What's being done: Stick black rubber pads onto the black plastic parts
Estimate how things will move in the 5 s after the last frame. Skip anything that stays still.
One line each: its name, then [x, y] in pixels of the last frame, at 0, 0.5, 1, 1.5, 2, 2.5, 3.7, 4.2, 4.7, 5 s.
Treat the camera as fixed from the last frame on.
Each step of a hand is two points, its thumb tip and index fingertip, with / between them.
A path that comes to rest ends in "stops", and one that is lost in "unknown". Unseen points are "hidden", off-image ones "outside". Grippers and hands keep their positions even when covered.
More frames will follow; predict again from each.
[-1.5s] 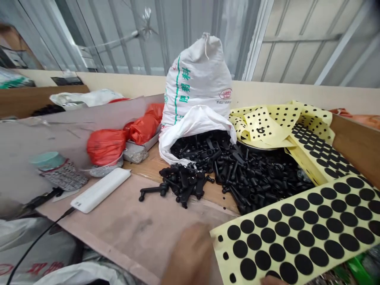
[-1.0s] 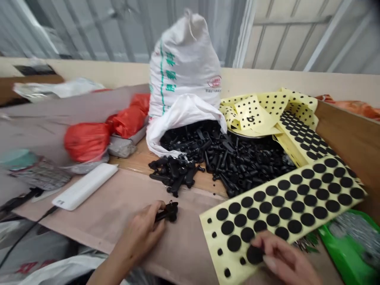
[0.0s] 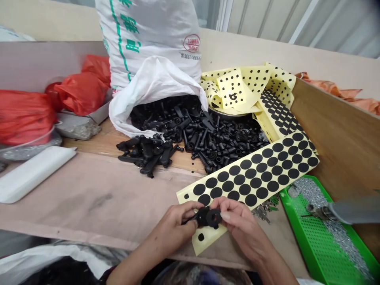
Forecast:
black plastic crank handle: [197, 217] [200, 215] [199, 215] [196, 216] [174, 243] hidden hidden hidden hidden hidden
black plastic crank handle: hidden hidden hidden hidden hidden hidden hidden [167, 152] [161, 171] [166, 192]
round black rubber pad: [213, 217] [210, 214] [209, 214] [205, 212] [184, 236] hidden hidden hidden hidden hidden
round black rubber pad: hidden hidden hidden hidden hidden hidden hidden hidden [212, 216] [221, 208]
left hand: [200, 222]/[206, 212] [203, 221]/[209, 206] [203, 223]/[210, 206] [203, 217]/[204, 209] [177, 248]/[184, 232] [160, 256]/[180, 240] [183, 208]/[192, 203] [171, 155]/[173, 150] [168, 171]/[170, 159] [176, 178]/[173, 168]
right hand: [224, 215]/[227, 219] [221, 214]/[224, 218] [218, 211]/[221, 216] [212, 213]/[216, 218] [190, 237]/[183, 238] [220, 208]/[216, 210] unknown

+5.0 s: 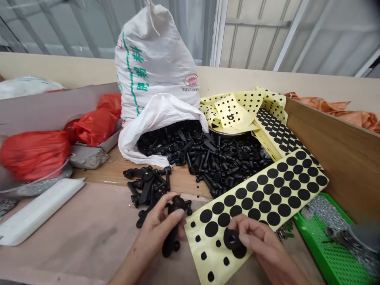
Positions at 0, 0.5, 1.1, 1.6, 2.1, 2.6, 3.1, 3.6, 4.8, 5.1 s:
yellow sheet of round black pads: [256, 203] [256, 203] [256, 203] [256, 203] [256, 203] [256, 203] [256, 203] [263, 207] [256, 210] [259, 211]
black plastic crank handle: [173, 223] [207, 240] [208, 246] [207, 250] [208, 250] [204, 244] outside hidden hidden hidden
round black rubber pad: [232, 238] [221, 239] [218, 241] [216, 242] [216, 243] [211, 239] [188, 273] hidden hidden hidden
round black rubber pad: hidden hidden hidden hidden hidden hidden [211, 230] [211, 230] [209, 235] [213, 242]
left hand: [184, 207]/[179, 195] [216, 247]/[215, 228] [216, 244]/[220, 233] [213, 241]/[218, 237] [213, 241]/[218, 238] [212, 242]/[212, 240] outside/[191, 272] outside/[188, 279] [189, 234]/[196, 226] [178, 213]/[184, 213]
right hand: [240, 235]/[246, 244] [230, 238]/[236, 244] [226, 241]/[231, 245] [223, 240]/[228, 245] [223, 242]/[228, 246] [220, 243]/[224, 249] [193, 282]/[193, 282] [221, 227]/[218, 228] [217, 241]/[218, 247] [221, 241]/[226, 245]

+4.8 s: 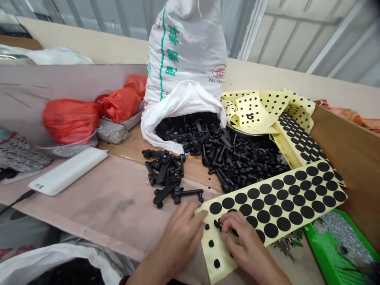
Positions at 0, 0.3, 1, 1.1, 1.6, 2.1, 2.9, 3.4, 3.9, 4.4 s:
black plastic crank handle: [188, 193] [198, 198] [203, 201] [206, 208] [213, 219] [213, 227] [216, 244] [215, 245] [214, 245] [217, 238]
round black rubber pad: [219, 224] [223, 231] [235, 223] [235, 223] [233, 227] [234, 234] [230, 234] [229, 234] [227, 233] [225, 232]
left hand: [200, 218]/[207, 213] [190, 198]/[195, 199] [205, 207]/[208, 197] [208, 212]/[209, 196] [216, 227]/[223, 215] [211, 226]/[222, 215] [220, 229]/[222, 219] [222, 226]/[223, 221] [222, 226]/[227, 222] [225, 231]/[224, 224]
right hand: [225, 231]/[226, 237] [231, 232]/[236, 236] [243, 225]/[247, 231] [244, 225]/[248, 231] [243, 229]/[246, 233] [246, 237]/[248, 239] [244, 235]/[246, 241] [239, 236]/[243, 241] [237, 236]/[240, 241] [234, 235]/[238, 240]

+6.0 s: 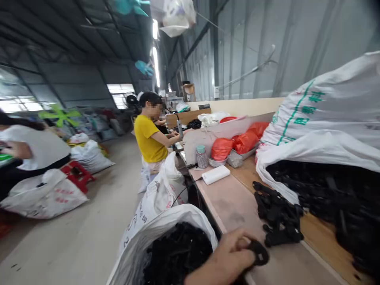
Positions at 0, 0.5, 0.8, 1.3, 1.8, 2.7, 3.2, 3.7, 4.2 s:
black plastic crank handle: [283, 237] [283, 237] [283, 237] [283, 237] [283, 237] [284, 231] [287, 244] outside [323, 284]
left hand: [256, 262]/[259, 252] [195, 275]/[201, 274] [230, 280]/[234, 275] outside outside [291, 244]/[291, 242] [292, 250]/[292, 240] outside outside

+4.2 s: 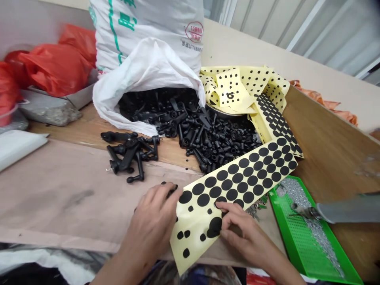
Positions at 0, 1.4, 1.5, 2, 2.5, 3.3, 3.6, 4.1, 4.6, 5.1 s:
black plastic crank handle: [169, 190] [168, 188] [163, 193] [184, 211] [184, 221] [184, 223] [185, 217] [174, 224] [167, 233] [168, 249]
round black rubber pad: [215, 225] [228, 224] [224, 222] [200, 208] [199, 211] [196, 215] [194, 213] [183, 219] [171, 228] [170, 229]
left hand: [173, 205]/[183, 192] [174, 209]/[181, 197] [169, 196]/[168, 182] [194, 211]/[197, 198] [193, 201]/[201, 201] [197, 210]/[205, 208] [194, 214]/[199, 205] [185, 225]/[190, 217] [178, 239]/[176, 217] [168, 230]/[174, 216]
right hand: [225, 230]/[225, 235] [234, 226]/[235, 228] [231, 224]/[233, 227] [209, 212]/[214, 214] [208, 212]/[212, 213] [205, 217]/[211, 218] [203, 215]/[207, 217] [188, 216]/[197, 213] [176, 237]/[179, 224] [186, 233]/[181, 230]

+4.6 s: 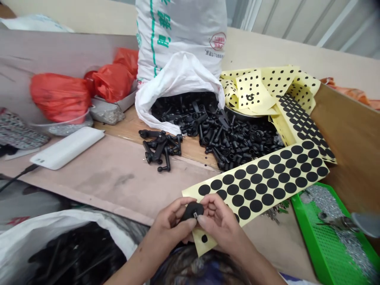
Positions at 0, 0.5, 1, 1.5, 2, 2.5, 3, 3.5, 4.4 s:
black plastic crank handle: [190, 215] [191, 226] [196, 209] [201, 210] [201, 208] [201, 209] [205, 210] [209, 209] [215, 222]
round black rubber pad: [194, 210] [193, 210] [195, 204] [199, 205] [199, 204] [199, 205] [204, 207] [210, 206] [214, 210]
left hand: [200, 218]/[197, 203] [192, 209]/[196, 202] [200, 213]/[191, 198] [203, 212]/[197, 197] [203, 211]/[195, 196] [202, 211]/[198, 197] [209, 216]/[206, 200] [213, 217]/[212, 197] [220, 217]/[218, 202]
right hand: [199, 216]/[200, 208] [207, 215]/[203, 212] [215, 214]/[203, 207] [217, 213]/[207, 211] [217, 214]/[208, 203] [220, 223]/[209, 212] [223, 211]/[211, 212] [229, 224]/[218, 203] [228, 214]/[230, 226]

